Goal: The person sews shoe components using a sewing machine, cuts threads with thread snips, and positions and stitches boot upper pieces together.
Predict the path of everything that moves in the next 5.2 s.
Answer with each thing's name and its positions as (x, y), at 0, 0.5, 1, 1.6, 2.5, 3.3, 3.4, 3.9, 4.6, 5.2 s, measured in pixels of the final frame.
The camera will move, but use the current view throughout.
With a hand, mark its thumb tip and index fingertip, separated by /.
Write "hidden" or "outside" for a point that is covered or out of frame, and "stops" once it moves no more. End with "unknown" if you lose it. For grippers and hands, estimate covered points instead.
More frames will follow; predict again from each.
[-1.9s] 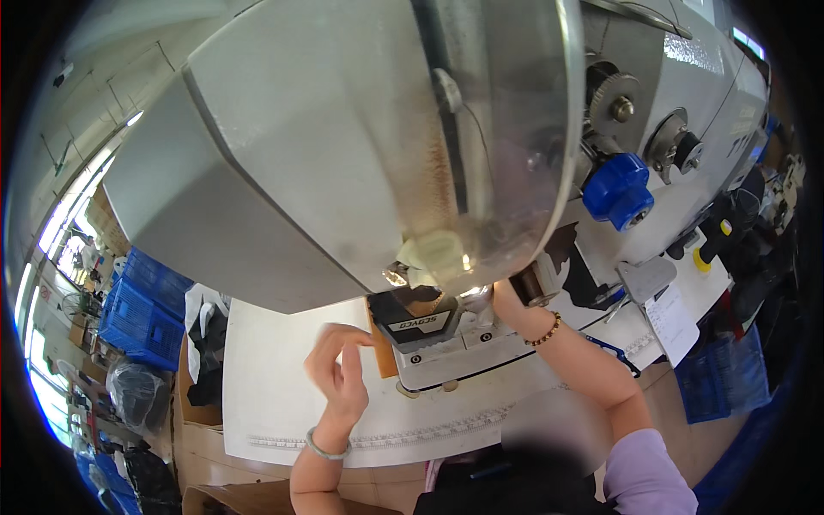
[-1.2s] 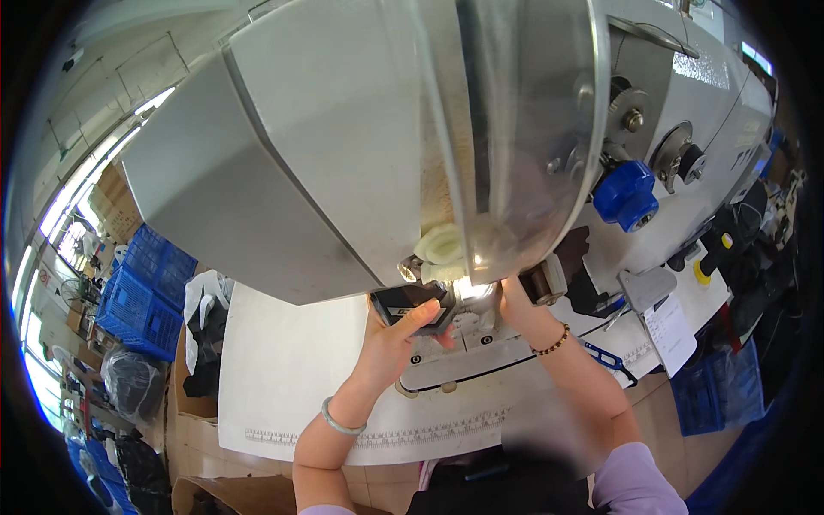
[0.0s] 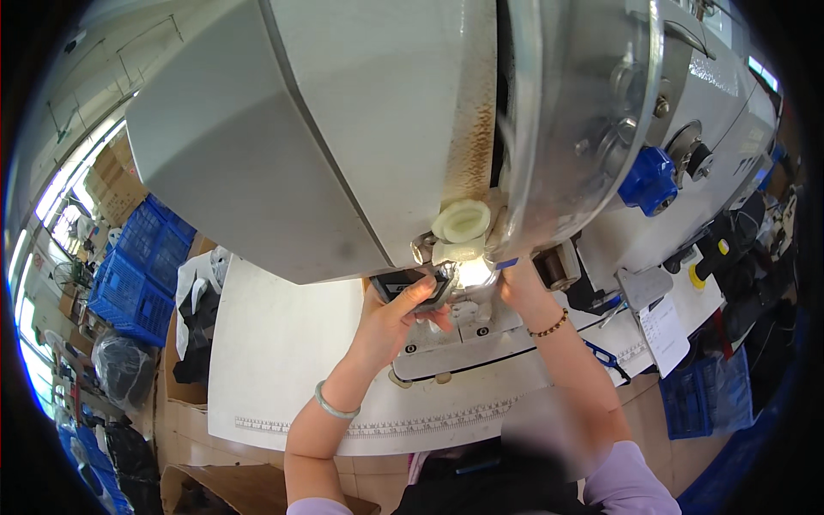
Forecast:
brown and black boot upper: (408, 286) (406, 287) (406, 294) (368, 303) (363, 296) (350, 314) (347, 312) (356, 315) (358, 328) (360, 323)
left hand: (426, 280)/(435, 284) (427, 281)/(438, 286) (385, 270)/(404, 261) (403, 290)/(396, 267) (395, 274)/(383, 252) (398, 292)/(388, 276) (398, 292)/(389, 277) (397, 313)/(390, 291) (401, 319)/(390, 296) (401, 309)/(393, 289)
right hand: (480, 234)/(468, 220) (480, 226)/(470, 215) (488, 249)/(489, 226) (457, 320)/(445, 308) (455, 308)/(447, 292) (458, 315)/(442, 304) (462, 321)/(440, 302) (465, 314)/(456, 300) (473, 319)/(454, 310) (471, 317)/(454, 306)

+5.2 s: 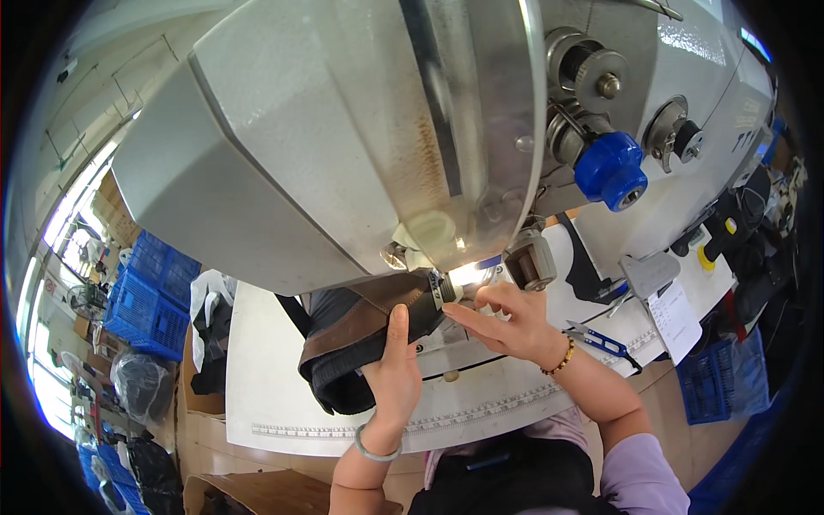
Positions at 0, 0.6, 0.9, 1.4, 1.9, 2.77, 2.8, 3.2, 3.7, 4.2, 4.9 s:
brown and black boot upper: (360, 328) (359, 323) (358, 323) (353, 326) (356, 334) (370, 375) (367, 377) (371, 368) (368, 374) (366, 368) (367, 362)
left hand: (400, 312)/(391, 293) (398, 302)/(386, 282) (397, 295)/(387, 278) (392, 294)/(395, 285) (400, 305)/(408, 302) (417, 328)/(391, 297) (427, 327)/(403, 292) (438, 318)/(420, 289) (444, 321)/(422, 305) (434, 309)/(405, 322) (433, 301)/(422, 311)
right hand: (472, 316)/(450, 306) (462, 310)/(453, 297) (459, 315)/(460, 305) (420, 323)/(428, 335) (424, 313)/(430, 338) (451, 320)/(458, 343) (450, 324)/(456, 344) (454, 327)/(458, 346) (455, 322)/(454, 347) (454, 316)/(448, 338) (449, 306)/(437, 321)

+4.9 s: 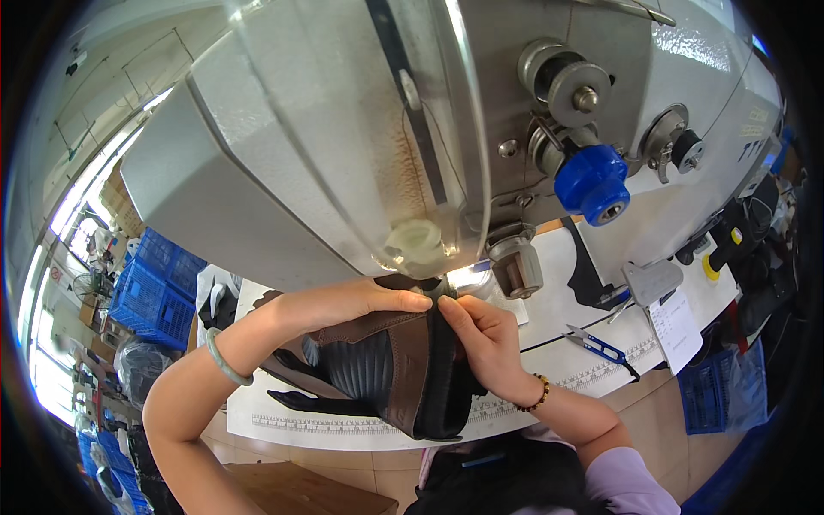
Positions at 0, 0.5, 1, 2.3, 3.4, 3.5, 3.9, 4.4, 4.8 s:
blue thread snips: (596, 345) (596, 345) (587, 339) (472, 271) (504, 308) (499, 326) (460, 358) (454, 347) (449, 342)
left hand: (430, 301)/(420, 310) (428, 285)/(421, 306) (439, 291)/(417, 307) (426, 286)/(423, 286) (446, 287)/(437, 294) (444, 289)/(438, 293) (435, 286)/(429, 292) (426, 288)/(404, 270) (429, 289)/(412, 258)
right hand: (446, 306)/(435, 320) (460, 322)/(462, 331) (589, 354)/(594, 338) (490, 294)/(475, 278) (494, 322)/(495, 279) (485, 337)/(472, 295) (457, 341)/(433, 319) (460, 328)/(432, 306) (460, 326)/(430, 302)

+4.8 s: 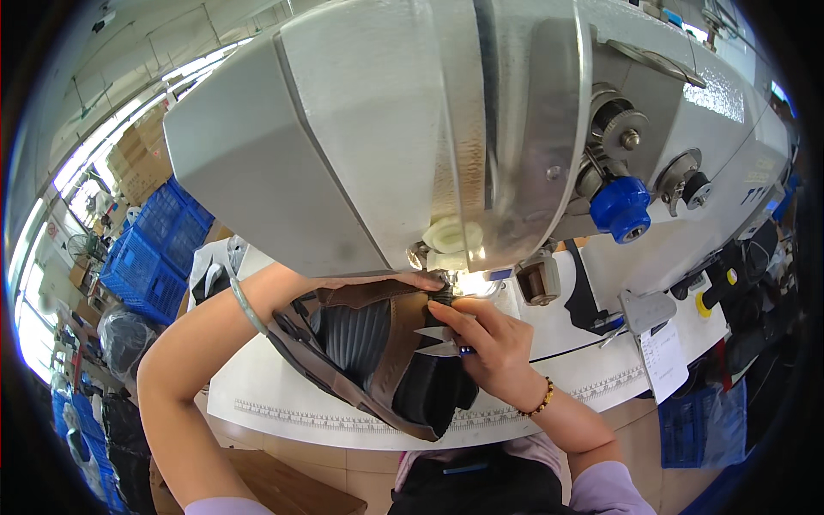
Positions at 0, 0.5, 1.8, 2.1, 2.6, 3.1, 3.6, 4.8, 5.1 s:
brown and black boot upper: (369, 348) (372, 347) (452, 412) (467, 407) (467, 400) (469, 398) (471, 395) (466, 392) (453, 391)
blue thread snips: (453, 344) (471, 349) (558, 292) (542, 298) (554, 282) (560, 274) (560, 275) hidden hidden
left hand: (440, 290)/(424, 260) (441, 291)/(419, 289) (430, 338)/(438, 334) (448, 324)/(448, 311) (447, 318)/(445, 307) (444, 312)/(440, 297) (444, 312)/(442, 303) (448, 296)/(447, 293) (444, 298)/(447, 294)
right hand: (461, 331)/(437, 304) (466, 340)/(444, 312) (531, 294)/(542, 296) (511, 312)/(519, 318) (507, 307)/(514, 298) (507, 303)/(518, 288) (510, 296)/(521, 290) (503, 287)/(516, 281) (505, 283)/(509, 280)

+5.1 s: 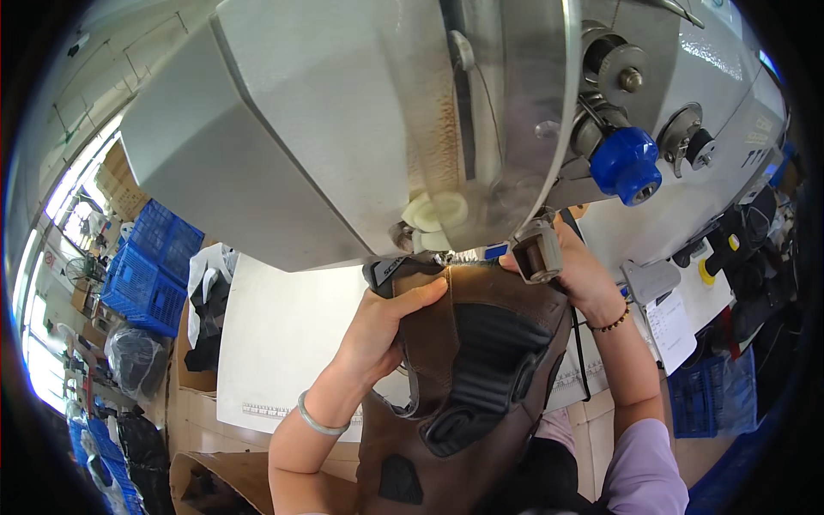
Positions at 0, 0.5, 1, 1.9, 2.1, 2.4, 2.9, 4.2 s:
brown and black boot upper: (457, 380) (466, 381) (455, 381) (418, 380) (404, 373) (392, 358) (385, 332) (413, 368)
blue thread snips: hidden hidden hidden (550, 261) (548, 280) (532, 307) (512, 317) (622, 347)
left hand: (439, 283)/(442, 278) (447, 286)/(446, 276) (441, 275)/(445, 271) (435, 277)/(436, 264) (422, 274)/(431, 266) (392, 268)/(403, 265) (377, 236)/(384, 217) (484, 445)/(447, 367)
right hand: (503, 262)/(507, 258) (503, 258)/(509, 251) (504, 250)/(507, 249) (501, 273)/(495, 280) (496, 285)/(487, 288) (480, 309)/(479, 305) (460, 315)/(458, 317) (479, 442)/(476, 388)

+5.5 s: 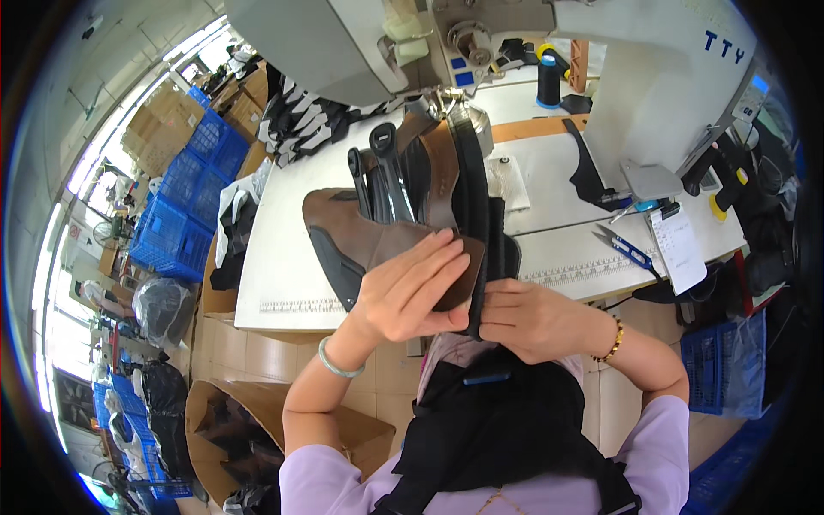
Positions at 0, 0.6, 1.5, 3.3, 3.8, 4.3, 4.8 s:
brown and black boot upper: (406, 225) (405, 209) (394, 206) (396, 198) stops
left hand: (468, 292)/(454, 255) (466, 300)/(446, 254) (438, 179)/(444, 143) (433, 177)/(443, 141) (432, 187)/(453, 160) (437, 185)/(454, 152) (439, 186)/(452, 157)
right hand: (502, 340)/(496, 332) (492, 324)/(481, 316) (456, 193)/(450, 172) (458, 181)/(450, 170) (462, 179)/(454, 166) (462, 178)/(455, 168) (462, 187)/(454, 169)

